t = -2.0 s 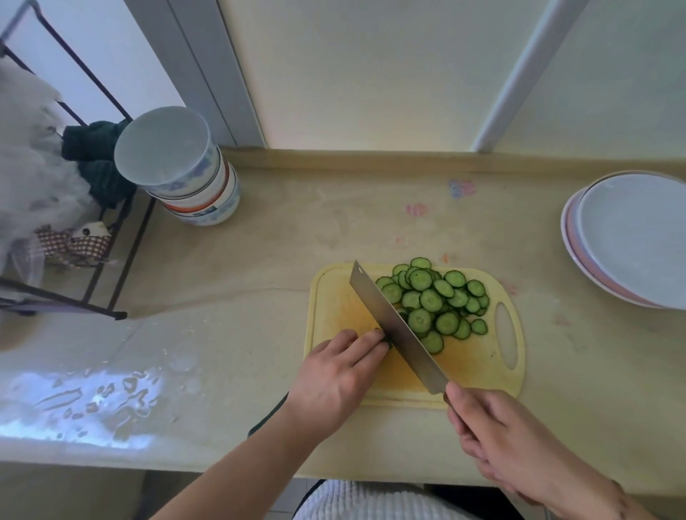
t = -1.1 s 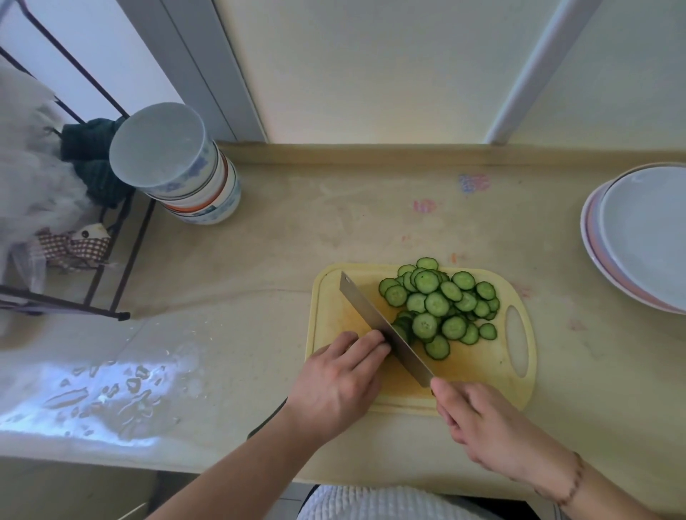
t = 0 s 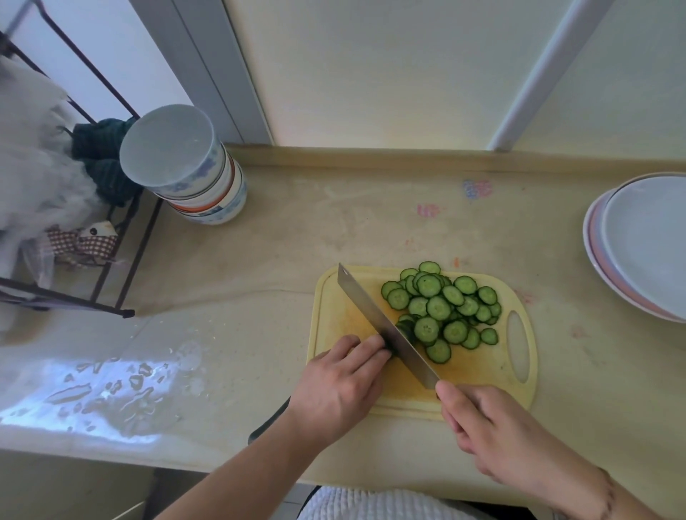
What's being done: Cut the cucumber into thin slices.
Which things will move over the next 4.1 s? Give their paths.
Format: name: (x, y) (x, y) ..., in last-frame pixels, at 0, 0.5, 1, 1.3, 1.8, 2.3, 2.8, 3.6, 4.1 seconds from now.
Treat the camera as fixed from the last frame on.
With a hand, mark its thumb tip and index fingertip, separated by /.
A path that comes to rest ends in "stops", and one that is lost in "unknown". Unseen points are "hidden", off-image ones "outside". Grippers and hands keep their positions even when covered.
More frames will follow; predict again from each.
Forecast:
steel cleaver with wooden handle: (394, 335) (388, 336) (388, 329) (386, 331) (383, 328) (380, 330) stops
right hand: (436, 383)/(462, 424) (426, 379)/(452, 421) (430, 378)/(455, 423) (428, 376)/(453, 417) (425, 373)/(451, 417) (419, 371)/(447, 414) (422, 375)/(449, 418) (415, 376)/(438, 415) (419, 376)/(444, 420)

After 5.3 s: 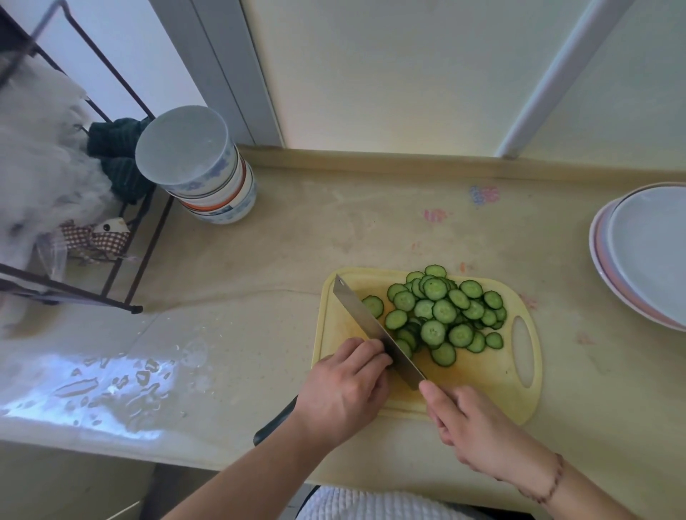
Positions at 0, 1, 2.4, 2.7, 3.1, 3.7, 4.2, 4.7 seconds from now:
steel cleaver with wooden handle: (384, 339) (382, 338) (400, 331) (441, 348) (495, 358) (398, 373) (399, 347) (392, 354)
dark green cucumber: (324, 392) (323, 393) hidden (340, 395) (340, 395) (317, 406) (324, 394) (323, 399)
left hand: (384, 364)/(388, 358) (382, 362)/(386, 362) (455, 367)/(461, 348) (419, 335)/(428, 321) (382, 296)/(385, 288) (371, 390)/(373, 363) (379, 371)/(381, 352) (380, 376)/(382, 364)
right hand: (421, 379)/(446, 423) (418, 381)/(441, 423) (449, 391)/(467, 381) (469, 393)/(477, 377) (549, 439)/(580, 443) (444, 413)/(466, 446) (445, 393)/(464, 430) (434, 402)/(459, 439)

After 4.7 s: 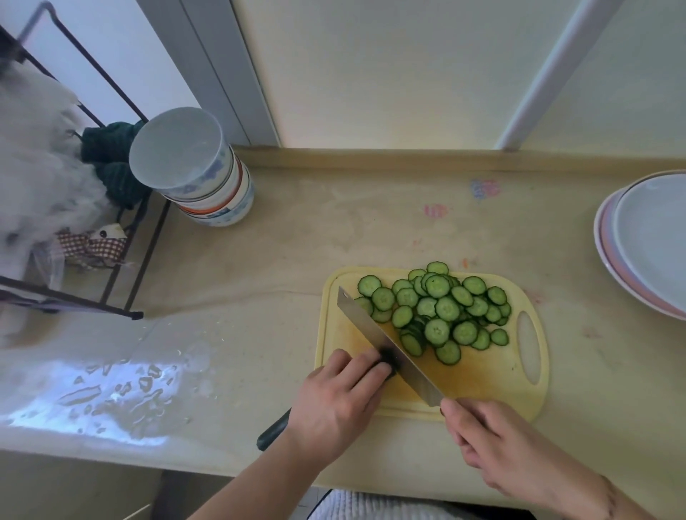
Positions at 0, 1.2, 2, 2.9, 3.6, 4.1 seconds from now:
steel cleaver with wooden handle: (396, 354) (385, 353) (378, 346) (381, 348) (375, 338) (372, 343)
left hand: (384, 377)/(386, 364) (384, 378)/(386, 366) (377, 369)/(382, 362) (376, 370)/(380, 364) (372, 365)/(375, 363) (372, 363)/(377, 362)
right hand: (440, 402)/(466, 439) (428, 399)/(454, 436) (420, 397)/(448, 433) (429, 403)/(456, 437) (418, 391)/(449, 426) (415, 393)/(445, 427)

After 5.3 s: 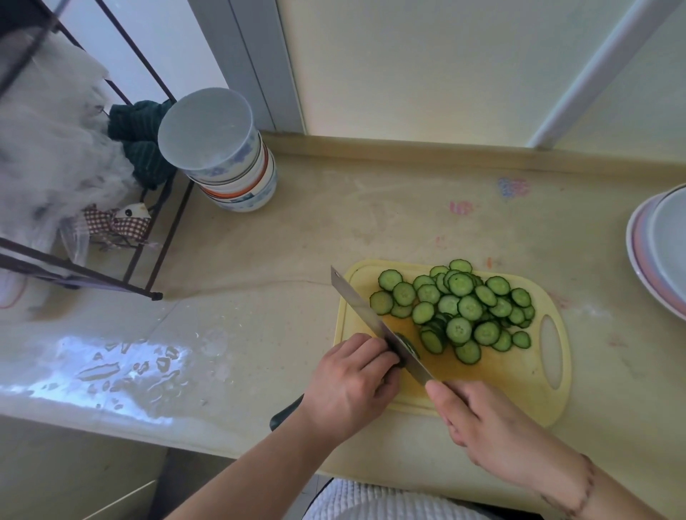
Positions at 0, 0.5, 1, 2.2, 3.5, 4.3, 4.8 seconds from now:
steel cleaver with wooden handle: (387, 333) (391, 331) (386, 334) (379, 331) (412, 325) (486, 376) (480, 365)
left hand: (393, 359)/(394, 358) (390, 361)/(392, 359) (391, 361)/(390, 361) (391, 357)/(386, 363) (446, 406)/(467, 361) (413, 331)/(424, 306) (392, 364)/(382, 360)
right hand: (427, 382)/(453, 420) (434, 380)/(459, 417) (426, 385)/(452, 422) (411, 378)/(434, 413) (459, 427)/(479, 408) (555, 457)/(576, 452) (555, 461)/(560, 478)

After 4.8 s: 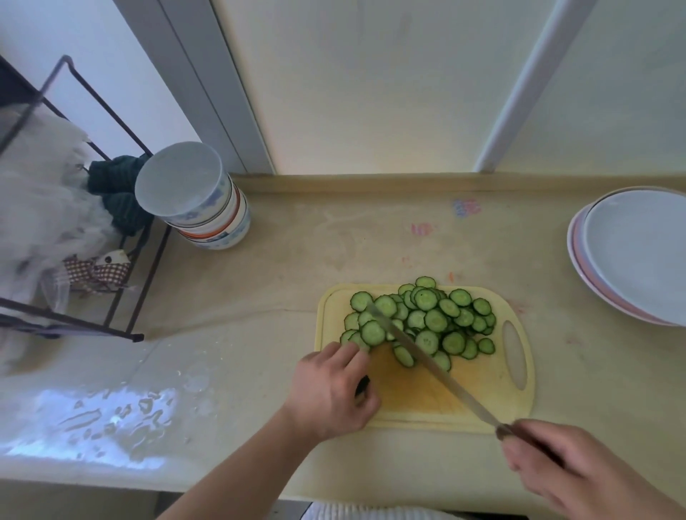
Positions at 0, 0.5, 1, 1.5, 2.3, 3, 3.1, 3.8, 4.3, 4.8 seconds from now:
steel cleaver with wooden handle: (437, 371) (389, 364) (385, 364) (387, 368) (373, 359) (374, 357) (369, 356) (365, 353) (366, 344) (361, 349)
left hand: (367, 381)/(357, 378) (356, 394)/(360, 382) (369, 382)/(372, 365) (362, 378)/(372, 367) (359, 380)/(370, 369) (359, 379)/(368, 369) (360, 380)/(370, 369) (359, 379)/(367, 369) stops
right hand: (499, 449)/(518, 469) (434, 396)/(450, 433) (419, 408)/(440, 446) (431, 418)/(455, 459) (410, 403)/(434, 440) (414, 407)/(441, 443) (404, 402)/(429, 437) (406, 403)/(435, 436) (399, 388)/(423, 422) (398, 396)/(422, 431)

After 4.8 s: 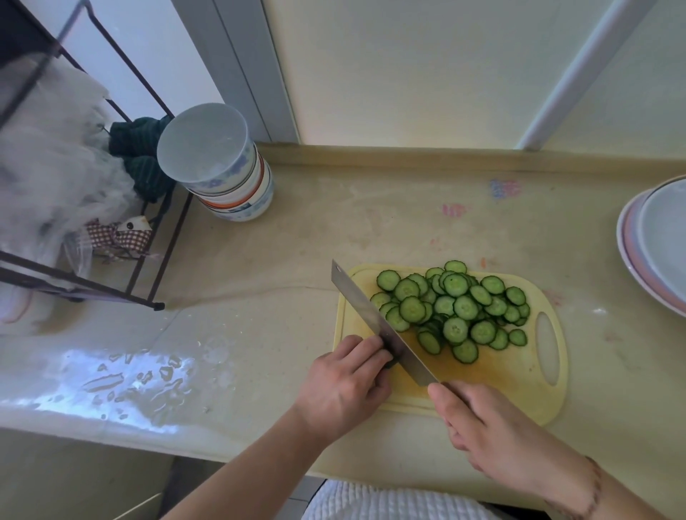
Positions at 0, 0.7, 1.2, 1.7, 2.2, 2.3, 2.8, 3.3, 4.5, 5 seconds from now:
steel cleaver with wooden handle: (389, 332) (389, 332) (390, 338) (382, 331) (387, 337) (386, 337) (376, 334) (379, 338) (372, 337) (375, 334)
left hand: (382, 362)/(388, 355) (381, 362)/(386, 355) (381, 361)/(386, 354) (380, 363)/(387, 356) (379, 360)/(383, 356) (378, 359)/(383, 355) (381, 357)/(384, 356) (378, 359)/(379, 357) (375, 357)/(375, 361) (374, 359)/(374, 359)
right hand: (428, 384)/(451, 422) (431, 383)/(453, 415) (432, 392)/(458, 427) (420, 374)/(442, 407) (432, 393)/(457, 427) (431, 394)/(456, 428) (412, 380)/(437, 414) (423, 393)/(450, 424) (415, 392)/(443, 426) (413, 385)/(437, 418)

